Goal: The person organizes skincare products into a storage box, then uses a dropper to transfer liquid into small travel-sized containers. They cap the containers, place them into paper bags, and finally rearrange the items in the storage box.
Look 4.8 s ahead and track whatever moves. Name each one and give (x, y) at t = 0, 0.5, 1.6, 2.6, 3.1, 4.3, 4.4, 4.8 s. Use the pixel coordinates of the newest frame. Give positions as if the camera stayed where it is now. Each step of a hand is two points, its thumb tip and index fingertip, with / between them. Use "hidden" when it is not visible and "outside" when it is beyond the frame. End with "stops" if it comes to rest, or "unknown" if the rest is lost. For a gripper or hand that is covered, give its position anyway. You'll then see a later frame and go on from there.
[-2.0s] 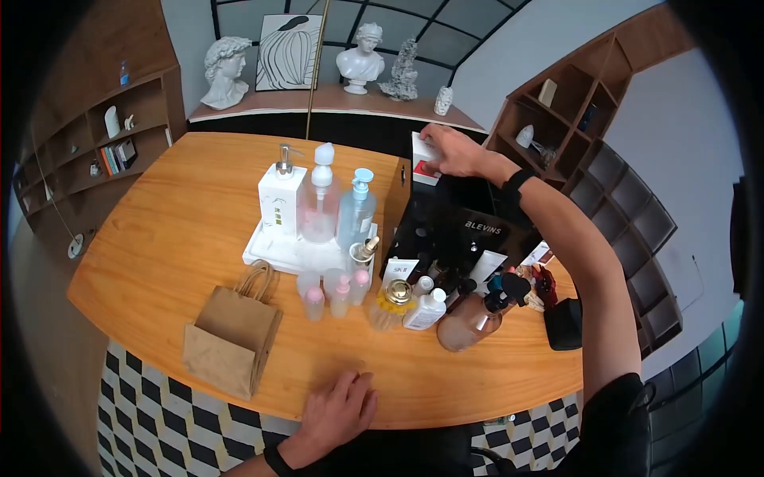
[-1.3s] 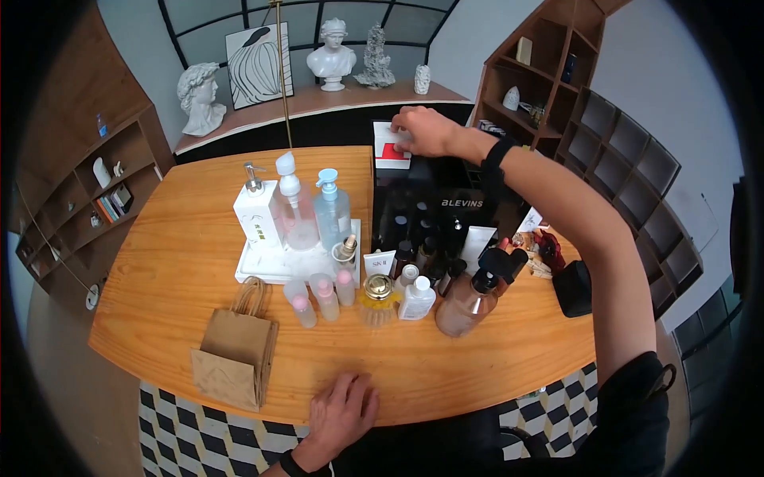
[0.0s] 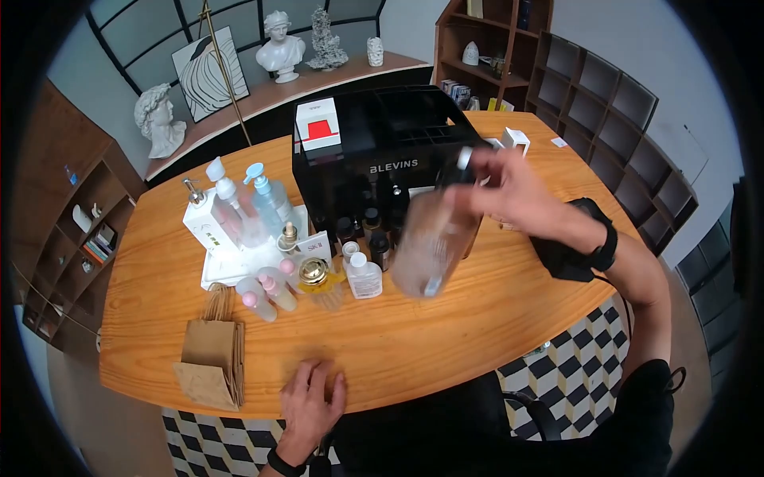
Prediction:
pink bottle with black pump: (436, 236) (424, 85) (402, 96) stops
wide amber bottle with dark cap: (460, 235) (460, 235) (460, 235) (466, 232) (475, 188) (410, 111) (398, 100) (398, 100)
right hand: (444, 199)/(464, 202) (423, 57)/(441, 56) (430, 169)/(425, 160) (471, 207)/(469, 188) (486, 159)/(485, 132) (435, 104)/(433, 97) (420, 156)/(416, 146) (348, 278)/(320, 260)

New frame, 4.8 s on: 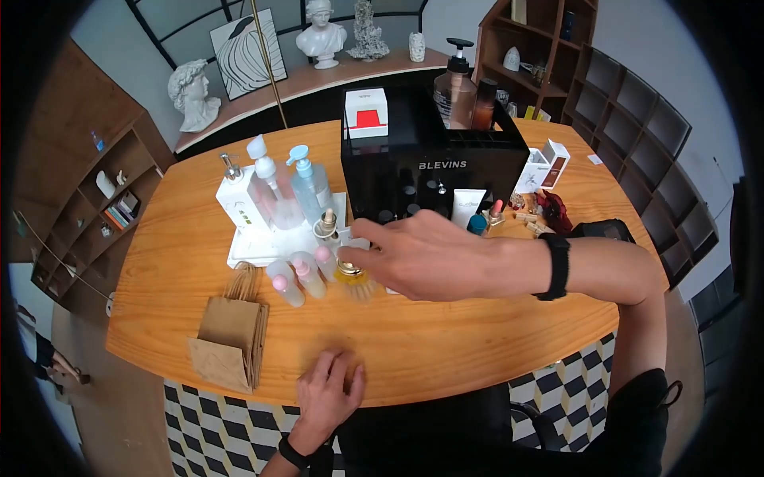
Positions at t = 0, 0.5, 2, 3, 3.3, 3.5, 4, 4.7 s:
yellow glass bottle with gold cap: (355, 275) (361, 279) (396, 97) (390, 96) stops
flat white bottle: (401, 272) (401, 272) (401, 272) (408, 156) (410, 107) (415, 108) (416, 110) (416, 114)
right hand: (389, 273)/(363, 251) (368, 283)/(352, 256) (396, 84)/(397, 66) (423, 132)/(418, 115) (405, 84)/(407, 70) (408, 88)/(409, 75) (414, 90)/(419, 86) (365, 239)/(376, 229)

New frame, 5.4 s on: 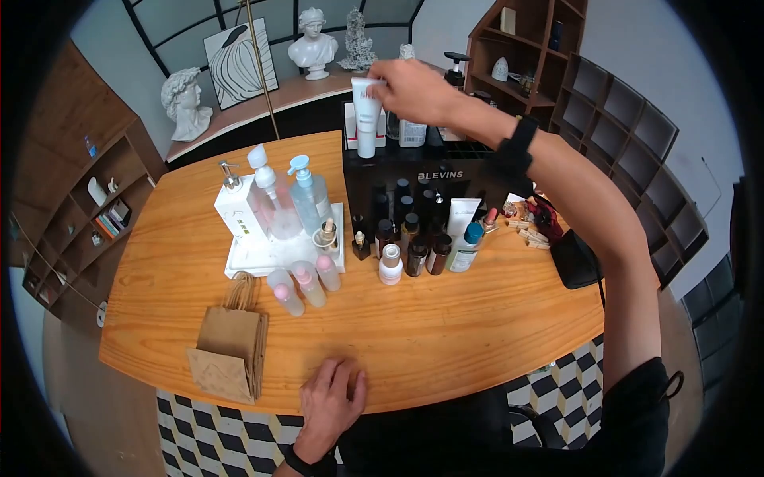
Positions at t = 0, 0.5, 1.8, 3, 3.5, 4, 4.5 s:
white tube with silver cap: (462, 216) (462, 216) (462, 216) (467, 212) (499, 116) (491, 113) (477, 93)
right hand: (370, 87)/(373, 79) (356, 95)/(361, 88) (369, 103)/(372, 99) (479, 200)/(481, 198) (528, 87)/(518, 87) (505, 91)/(502, 90) (499, 66)/(493, 65)

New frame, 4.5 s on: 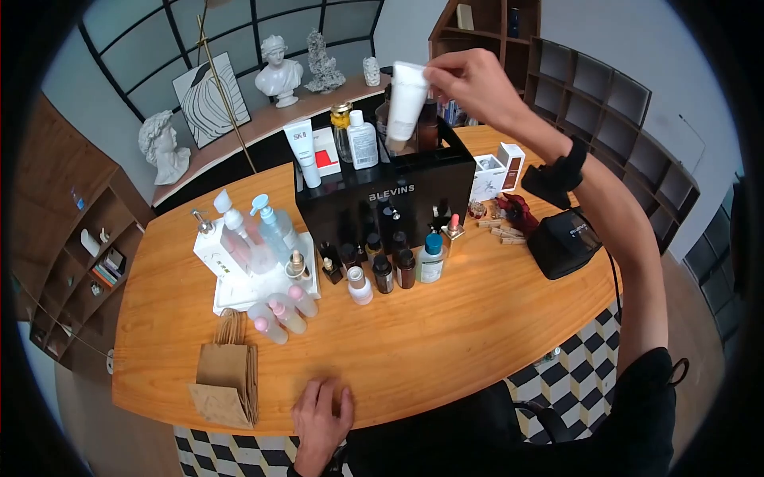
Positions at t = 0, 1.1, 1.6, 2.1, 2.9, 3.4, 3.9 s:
white tube with silver cap: (406, 106) (328, 148) stops
clear bottle with teal cap: (431, 258) (431, 258) (431, 258) (431, 258) (432, 260) (375, 131) (364, 148)
right hand: (427, 72)/(424, 72) (336, 118)/(333, 120) (337, 115)/(337, 119) (340, 107)/(341, 100) (434, 247)/(436, 234) (373, 93)/(374, 84) (353, 123)/(358, 111)

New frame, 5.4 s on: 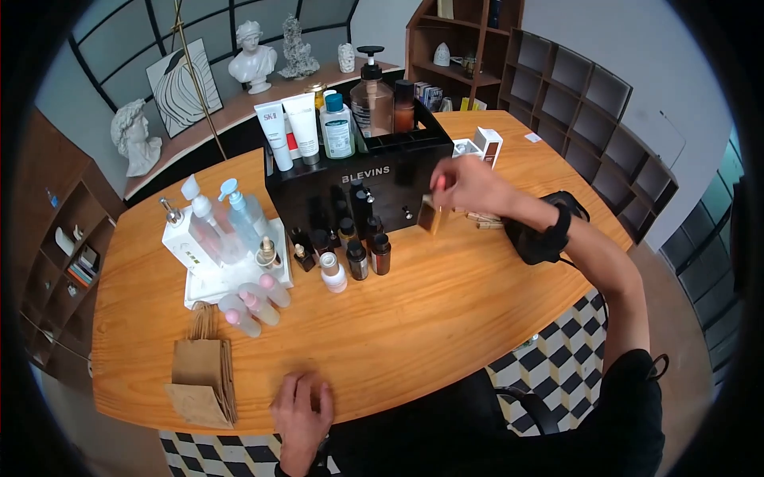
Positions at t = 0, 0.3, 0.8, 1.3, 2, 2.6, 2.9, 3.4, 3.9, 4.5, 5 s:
lipstick in gold case: (433, 209) (423, 102) (415, 122) (409, 115) stops
small dark bottle with black cap: (357, 260) (357, 260) (357, 260) (357, 260) (359, 261) (297, 132) (282, 157) stops
small brown bottle with white label: (381, 254) (381, 254) (381, 254) (381, 254) (380, 262) (329, 132) (304, 154) (298, 153) stops
small white bottle with silver collar: (333, 273) (333, 273) (333, 273) (333, 273) (333, 273) (333, 273) (333, 273) (333, 273) (333, 273) (332, 277) (323, 237)
right hand: (435, 198)/(439, 192) (431, 83)/(438, 88) (402, 114)/(418, 115) (385, 170)/(391, 168) (366, 262)/(354, 242) (301, 123)/(292, 97) (282, 149)/(275, 130) (286, 141)/(278, 121) (285, 137)/(276, 118) (330, 282)/(328, 263) (327, 231)/(314, 201)

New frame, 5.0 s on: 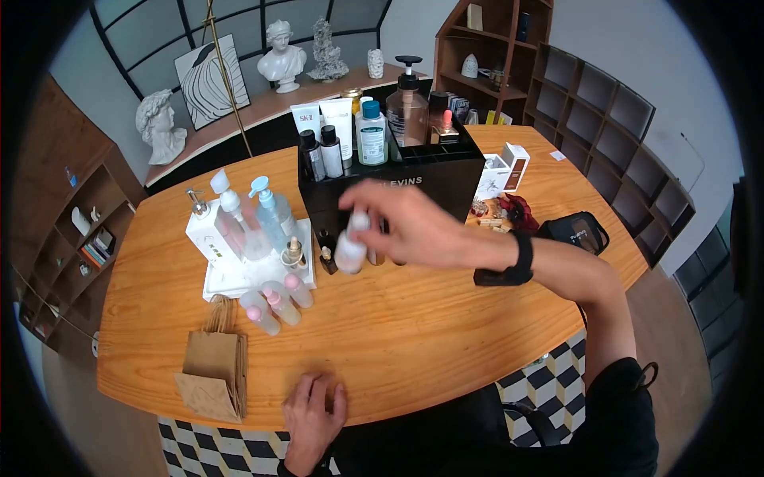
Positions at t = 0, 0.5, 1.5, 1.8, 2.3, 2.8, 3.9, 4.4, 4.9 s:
small white bottle with silver collar: (353, 242) (360, 151) stops
small yellow bottle with black cap: (374, 245) (374, 245) (374, 245) (377, 251) (377, 132) (378, 146) stops
small brown bottle with black cap: (395, 248) (395, 248) (395, 248) (397, 258) (406, 132) (407, 141) (391, 148) stops
right hand: (360, 237)/(349, 206) (353, 135)/(351, 117) (391, 249)/(375, 223) (387, 250)/(382, 229) (380, 103)/(383, 87) (373, 128)/(382, 106) (369, 135)/(382, 127) (355, 202)/(359, 193) (336, 260)/(328, 246)

